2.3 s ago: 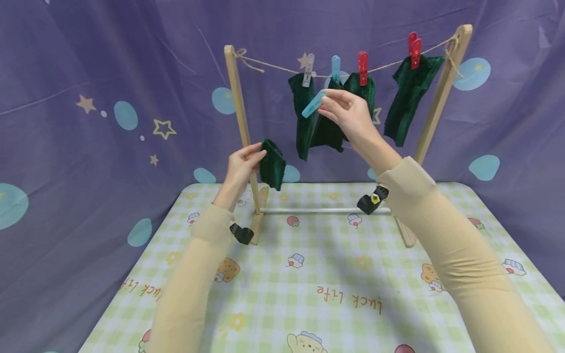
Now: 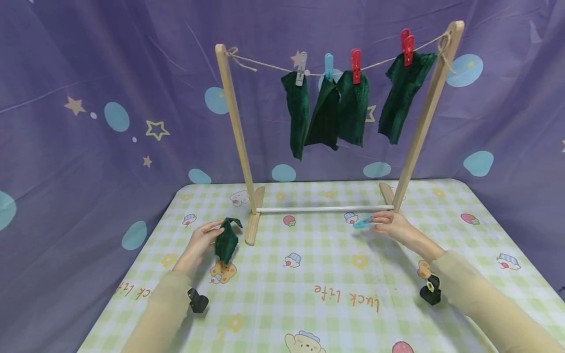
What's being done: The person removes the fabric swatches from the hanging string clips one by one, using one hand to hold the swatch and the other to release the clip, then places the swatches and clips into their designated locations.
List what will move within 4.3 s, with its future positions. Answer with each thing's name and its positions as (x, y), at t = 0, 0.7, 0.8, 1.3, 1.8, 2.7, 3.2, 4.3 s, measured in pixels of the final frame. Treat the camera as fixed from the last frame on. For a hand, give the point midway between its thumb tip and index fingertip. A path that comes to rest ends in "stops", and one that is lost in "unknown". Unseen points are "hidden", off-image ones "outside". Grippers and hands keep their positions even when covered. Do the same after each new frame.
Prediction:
dark green fabric swatch: (227, 241) (223, 255) (222, 256) (212, 259) (206, 261) (207, 266) stops
left hand: (219, 224) (215, 239) (213, 240) (200, 249) (193, 255) (201, 223) (228, 193) (268, 144)
right hand: (366, 221) (368, 226) (367, 226) (368, 227) (372, 227) (368, 201) (356, 170) (331, 107)

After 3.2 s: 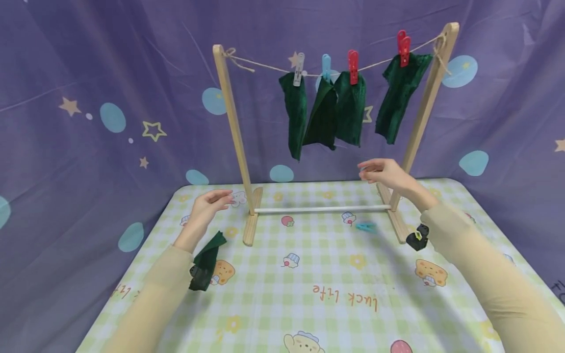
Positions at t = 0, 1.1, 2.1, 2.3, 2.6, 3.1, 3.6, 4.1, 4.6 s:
left hand: (226, 194) (266, 145) (281, 125) (283, 126) (287, 129) (290, 136) (289, 139) (284, 138) (282, 134)
right hand: (354, 170) (328, 107) (305, 64) (305, 62) (303, 62) (297, 60) (294, 58) (294, 60) (297, 54)

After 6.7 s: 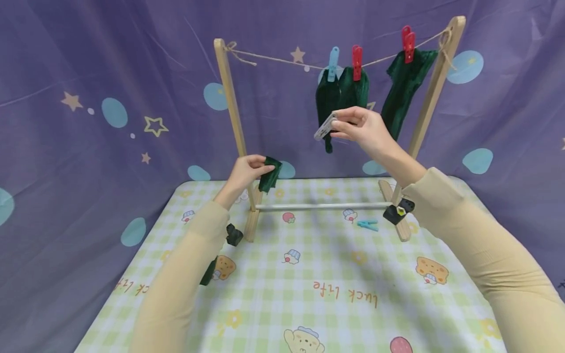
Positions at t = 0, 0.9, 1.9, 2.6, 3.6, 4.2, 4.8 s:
dark green fabric swatch: (269, 174) (253, 199) (228, 227) (227, 245) (224, 260) stops
gray clothespin: (325, 126) (345, 178) (361, 214) (365, 230) (369, 236) stops
left hand: (265, 163) (246, 188) (222, 216) (221, 236) (216, 264) (215, 266) (215, 238)
right hand: (326, 119) (342, 173) (361, 212) (366, 227) (372, 235) (372, 238) (370, 210)

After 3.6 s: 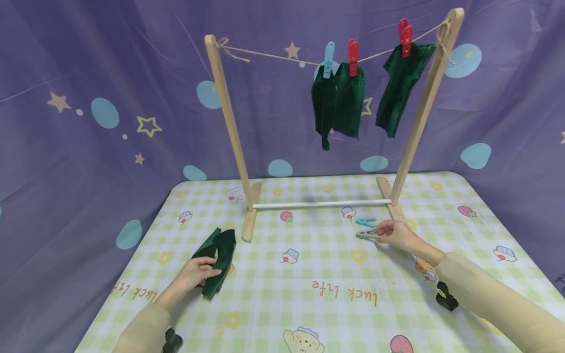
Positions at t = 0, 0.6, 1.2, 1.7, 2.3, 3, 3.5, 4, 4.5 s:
left hand: (213, 265) (212, 267) (211, 240) (234, 208) (261, 178) (288, 138) (299, 111) (310, 105) (314, 106)
right hand: (370, 234) (370, 236) (368, 208) (362, 167) (354, 132) (345, 83) (340, 58) (337, 50) (331, 47)

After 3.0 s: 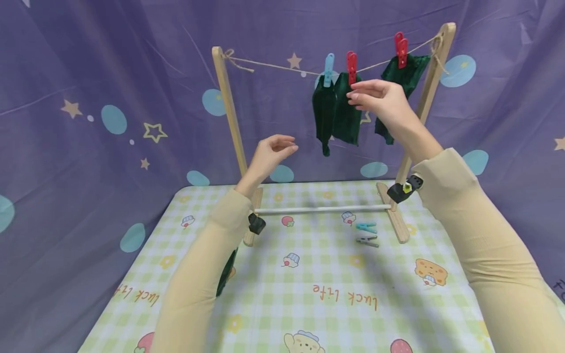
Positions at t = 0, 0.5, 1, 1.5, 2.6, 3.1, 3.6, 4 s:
left hand: (290, 144) (301, 118) (311, 112) (315, 113) (318, 117) (318, 123) stops
right hand: (344, 91) (339, 68) (337, 61) (331, 58) (326, 61) stops

